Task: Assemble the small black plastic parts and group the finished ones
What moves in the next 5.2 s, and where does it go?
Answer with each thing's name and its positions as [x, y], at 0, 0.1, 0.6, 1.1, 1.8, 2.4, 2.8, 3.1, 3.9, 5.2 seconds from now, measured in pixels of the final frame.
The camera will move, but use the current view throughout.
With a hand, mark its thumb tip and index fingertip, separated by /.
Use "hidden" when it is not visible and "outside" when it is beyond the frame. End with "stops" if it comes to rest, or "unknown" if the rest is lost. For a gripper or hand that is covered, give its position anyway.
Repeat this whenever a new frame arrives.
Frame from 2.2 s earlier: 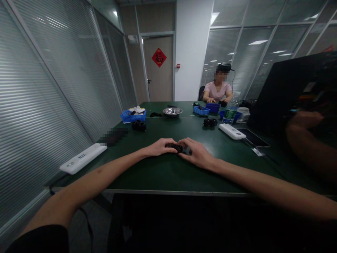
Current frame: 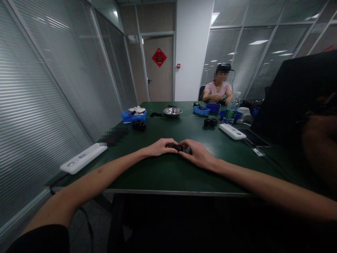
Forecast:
round black plastic part: [181, 148] [181, 149] [181, 149] [181, 149] [181, 149] [181, 149] [181, 149] [181, 149] [181, 149] [185, 144]
left hand: [177, 152]/[180, 148] [177, 152]/[180, 147] [177, 152]/[180, 148] [177, 152]/[180, 147] [178, 152]/[180, 148] [178, 152]/[179, 148] [178, 152]/[179, 148] [177, 152]/[180, 148] [178, 152]/[180, 148] [175, 145]/[176, 140]
right hand: [181, 154]/[180, 148] [181, 154]/[179, 147] [181, 154]/[179, 147] [181, 154]/[180, 147] [181, 154]/[180, 147] [182, 154]/[178, 147] [182, 154]/[178, 147] [182, 154]/[179, 147] [181, 154]/[179, 147] [185, 148]/[183, 141]

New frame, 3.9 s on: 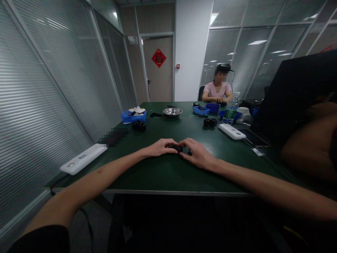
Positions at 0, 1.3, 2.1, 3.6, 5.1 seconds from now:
round black plastic part: [181, 149] [185, 144] [186, 147] stops
left hand: [177, 152]/[180, 148] [175, 145]/[176, 140] [175, 149]/[171, 137] [175, 148]/[172, 138] [174, 146]/[173, 139]
right hand: [181, 154]/[179, 147] [185, 149]/[183, 141] [182, 150]/[185, 140] [183, 150]/[185, 140] [185, 150]/[187, 144]

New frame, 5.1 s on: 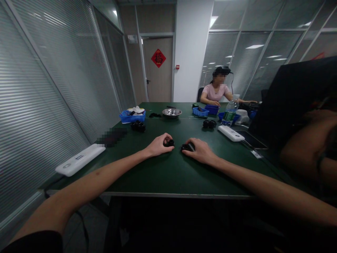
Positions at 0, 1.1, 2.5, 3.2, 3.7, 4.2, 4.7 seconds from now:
round black plastic part: [186, 148] [173, 144] hidden hidden hidden hidden hidden
right hand: [184, 151]/[187, 146] [179, 151]/[167, 144] [179, 153]/[172, 138] [179, 153]/[171, 140] [190, 138]/[188, 133] [205, 126]/[207, 122] [201, 127]/[202, 126]

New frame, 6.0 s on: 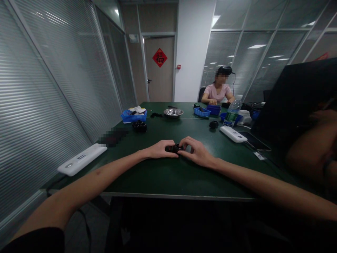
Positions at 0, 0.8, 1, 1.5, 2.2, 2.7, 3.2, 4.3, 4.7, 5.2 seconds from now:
right hand: [180, 153]/[180, 148] [179, 154]/[177, 147] [180, 153]/[176, 147] [183, 149]/[177, 148] [183, 147]/[177, 146] [181, 150]/[177, 148] [183, 147]/[177, 146] [182, 147]/[176, 147] [181, 151]/[176, 147] [183, 149]/[177, 148]

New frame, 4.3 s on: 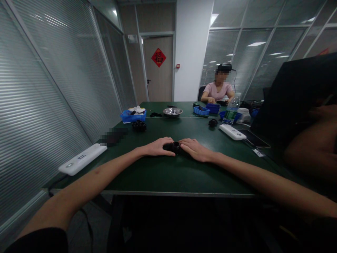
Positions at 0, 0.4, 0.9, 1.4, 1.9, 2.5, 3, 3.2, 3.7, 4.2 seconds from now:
left hand: [175, 156]/[176, 149] [175, 155]/[176, 149] [174, 155]/[176, 148] [174, 153]/[182, 140] [173, 148]/[179, 141] [173, 149]/[174, 141] [174, 152]/[175, 141] [174, 151]/[176, 141] stops
right hand: [181, 146]/[175, 145] [180, 150]/[175, 146] [182, 148]/[176, 146] [178, 156]/[176, 145] [180, 151]/[178, 146] [181, 149]/[179, 144] [182, 146]/[182, 142] [182, 146]/[181, 141] [182, 143]/[181, 140] [181, 143]/[180, 140]

